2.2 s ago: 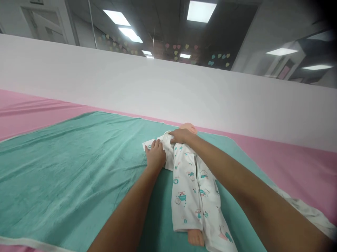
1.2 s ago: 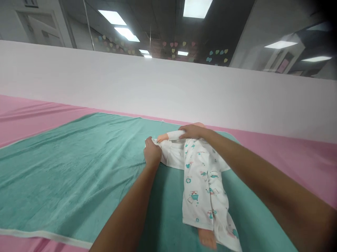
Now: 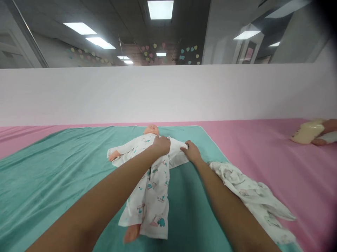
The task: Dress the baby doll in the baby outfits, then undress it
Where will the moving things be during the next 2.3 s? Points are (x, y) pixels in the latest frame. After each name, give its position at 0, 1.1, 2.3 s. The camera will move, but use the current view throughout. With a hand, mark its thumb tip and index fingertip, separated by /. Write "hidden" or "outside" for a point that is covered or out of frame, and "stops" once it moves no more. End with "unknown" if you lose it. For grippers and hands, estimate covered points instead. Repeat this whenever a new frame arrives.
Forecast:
baby doll with white cloth body: (148, 147) (140, 152) (135, 152)
white baby pants with teal prints: (152, 193) (152, 193) (139, 195)
white baby shirt with teal prints: (176, 153) (176, 154) (165, 153)
left hand: (166, 147)/(168, 144) (164, 147)/(165, 142) (120, 177)/(124, 169)
right hand: (182, 147)/(184, 145) (189, 141)/(190, 142) (154, 170)/(157, 167)

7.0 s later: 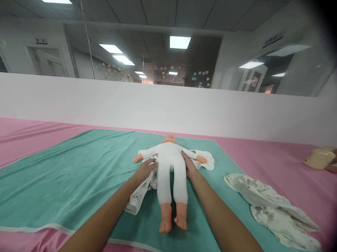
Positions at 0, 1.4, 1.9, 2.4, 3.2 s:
baby doll with white cloth body: (170, 155) hidden (107, 144) stops
white baby pants with teal prints: hidden (138, 194) (159, 193) (176, 180) (176, 191)
white baby shirt with teal prints: (196, 159) (196, 159) (196, 159) (178, 160) (157, 163)

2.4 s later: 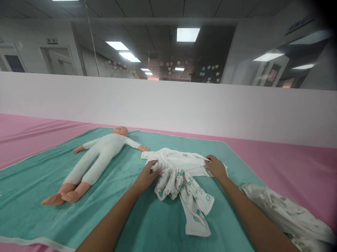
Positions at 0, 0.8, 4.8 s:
white baby pants with teal prints: (183, 190) (183, 204) hidden
white baby shirt with teal prints: (184, 162) (162, 164) hidden
white baby shirt with gray prints: (274, 204) (274, 204) (181, 179)
left hand: (160, 169)/(159, 162) (153, 161)/(152, 157) (164, 167)/(166, 162)
right hand: (205, 161)/(206, 161) (182, 191)/(176, 177) (193, 166)/(193, 168)

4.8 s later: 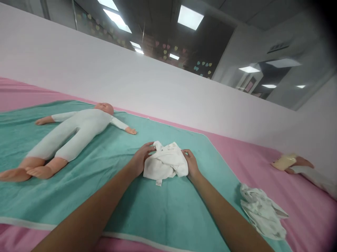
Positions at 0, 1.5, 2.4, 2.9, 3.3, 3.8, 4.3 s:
white baby shirt with gray prints: (165, 162) (157, 160) (177, 160) (183, 154) (179, 162) (183, 161) (181, 165)
left hand: (157, 147)/(157, 144) (127, 138)/(126, 137) (157, 164)/(157, 164) (143, 138)/(143, 136) (146, 137)/(149, 141) (138, 141)/(140, 137) (136, 143)/(139, 139)
right hand: (183, 149)/(182, 151) (194, 153)/(193, 152) (206, 149)/(208, 154) (224, 146)/(226, 149) (226, 145)/(226, 149) (222, 144)/(223, 147) (216, 146)/(212, 148)

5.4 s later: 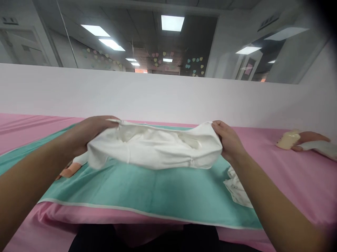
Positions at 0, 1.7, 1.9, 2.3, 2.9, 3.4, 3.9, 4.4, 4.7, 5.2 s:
baby doll with white cloth body: (78, 161) (78, 161) (78, 161) (78, 161) (78, 161) (67, 139) (58, 121) (142, 138) (164, 143) (172, 143)
white baby shirt with gray prints: (158, 147) (157, 172) (156, 162) (156, 149) (148, 151) (138, 151) (138, 151) (138, 151) (138, 151) (149, 156)
left hand: (136, 142)/(134, 136) (135, 142)/(133, 149) (139, 142)/(137, 147) (141, 142)/(145, 140) (118, 145)/(122, 140) unknown
right hand: (209, 127)/(208, 129) (189, 157)/(193, 159) (182, 148)/(188, 151) (176, 141)/(174, 140) (159, 158)/(159, 152) (101, 136)/(103, 134) (101, 132)/(108, 130) (166, 140)/(159, 144) (179, 145)/(172, 147) unknown

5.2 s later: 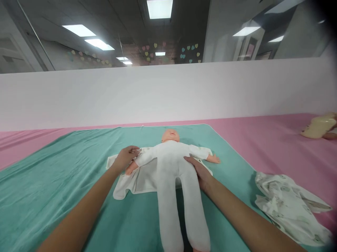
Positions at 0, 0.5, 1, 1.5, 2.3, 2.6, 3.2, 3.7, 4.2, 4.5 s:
baby doll with white cloth body: (180, 155) (186, 153) (179, 156) (152, 161) stops
white baby shirt with gray prints: (147, 173) (150, 173) (142, 173) (162, 169) (167, 167) (161, 167) (156, 169) (155, 169) (144, 172) (141, 172)
left hand: (139, 151)/(139, 151) (138, 156)/(137, 159) (134, 151)/(135, 153) (135, 149)/(137, 151) (141, 156)/(141, 151) (127, 153)/(128, 148) (129, 161)/(136, 152) (129, 155)/(130, 154) (132, 148)/(138, 143) (138, 152)/(141, 147)

